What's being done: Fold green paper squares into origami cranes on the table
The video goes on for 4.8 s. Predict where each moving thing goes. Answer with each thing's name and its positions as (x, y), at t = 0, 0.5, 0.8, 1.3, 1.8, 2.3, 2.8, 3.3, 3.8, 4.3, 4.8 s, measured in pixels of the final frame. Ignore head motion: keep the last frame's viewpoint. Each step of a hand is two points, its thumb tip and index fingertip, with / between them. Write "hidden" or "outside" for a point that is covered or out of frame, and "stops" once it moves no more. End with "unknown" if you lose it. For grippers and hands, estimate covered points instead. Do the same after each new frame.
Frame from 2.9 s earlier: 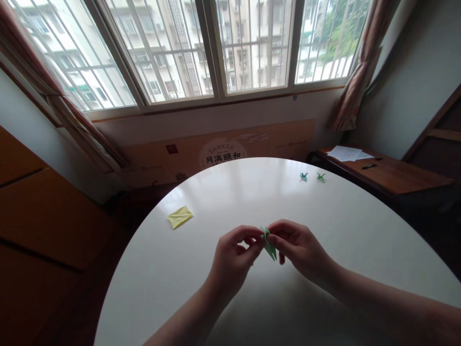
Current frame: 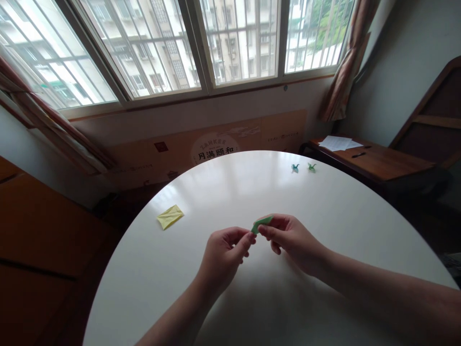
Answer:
green folded origami paper: (261, 224) (266, 220) (257, 230) (254, 234) (257, 239) (258, 240) (255, 237) (266, 217) (252, 235) (254, 241) (254, 250)
left hand: (255, 235)/(258, 242) (249, 231)/(252, 236) (261, 242)/(260, 249) (262, 244)/(258, 256) (261, 245)/(255, 262) (263, 245)/(262, 255) (259, 240)/(254, 261) (256, 234)/(259, 245) (254, 231)/(256, 243) (255, 237)/(257, 242) (256, 238)/(256, 243)
right hand: (257, 230)/(253, 231) (263, 218)/(263, 228) (254, 234)/(256, 241) (267, 209)/(265, 218) (255, 235)/(257, 241) (253, 245)/(255, 247) (255, 235)/(255, 241) (265, 223)/(263, 220) (260, 241)/(250, 238) (254, 242)/(254, 244) (251, 250)/(252, 252)

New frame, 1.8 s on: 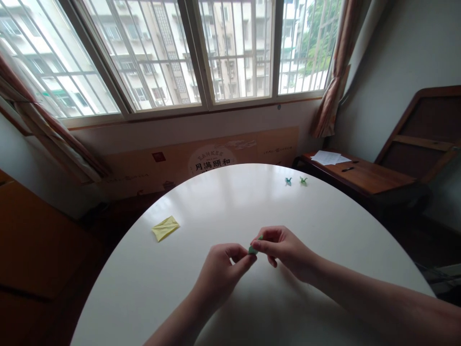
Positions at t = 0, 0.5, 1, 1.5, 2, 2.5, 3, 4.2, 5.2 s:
green folded origami paper: (253, 250) (253, 251) (251, 248) (261, 228) (248, 246) (250, 252) (249, 261) (252, 249) (253, 246)
left hand: (256, 256)/(250, 273) (258, 256)/(257, 266) (254, 251)/(249, 272) (251, 245)/(255, 257) (250, 242)/(252, 254) (251, 248)/(252, 253) (252, 249)/(251, 254) (252, 246)/(251, 252) (253, 248)/(250, 250)
right hand: (251, 246)/(253, 252) (248, 255)/(251, 258) (251, 246)/(251, 252) (260, 235)/(258, 231) (255, 252)/(246, 249) (249, 253)/(250, 255) (247, 261)/(248, 263) (252, 249)/(252, 256) (251, 248)/(248, 250)

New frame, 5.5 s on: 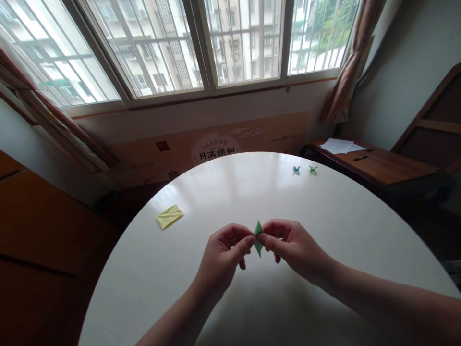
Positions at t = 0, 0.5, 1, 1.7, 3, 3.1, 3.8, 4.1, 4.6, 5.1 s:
green folded origami paper: (259, 237) (257, 241) (258, 240) (259, 239) (259, 238) (259, 238) (257, 248) (258, 242) (253, 235) (254, 235)
left hand: (258, 238)/(255, 241) (259, 240)/(250, 242) (258, 237)/(250, 238) (261, 239)/(255, 237) (257, 234)/(255, 238) (258, 235)/(257, 242) (259, 241)/(256, 248) (256, 235)/(256, 246) (257, 236)/(254, 245) (256, 243)/(254, 230)
right hand: (255, 242)/(252, 241) (254, 245)/(250, 243) (256, 245)/(253, 245) (257, 243)/(257, 248) (256, 239)/(254, 245) (257, 238)/(255, 243) (254, 252)/(256, 258) (254, 245)/(258, 252) (253, 243)/(251, 241) (252, 243)/(253, 246)

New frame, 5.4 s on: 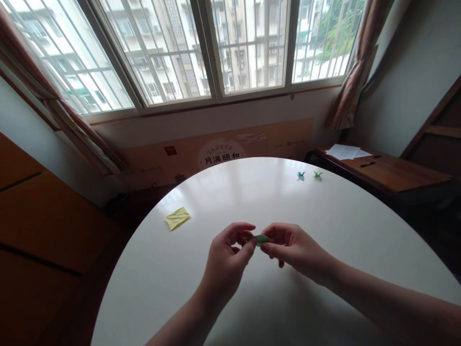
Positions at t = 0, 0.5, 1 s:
left hand: (257, 240)/(255, 231) (265, 242)/(262, 240) (258, 240)/(259, 236)
right hand: (257, 249)/(257, 248) (260, 240)/(259, 243) (261, 242)/(258, 244)

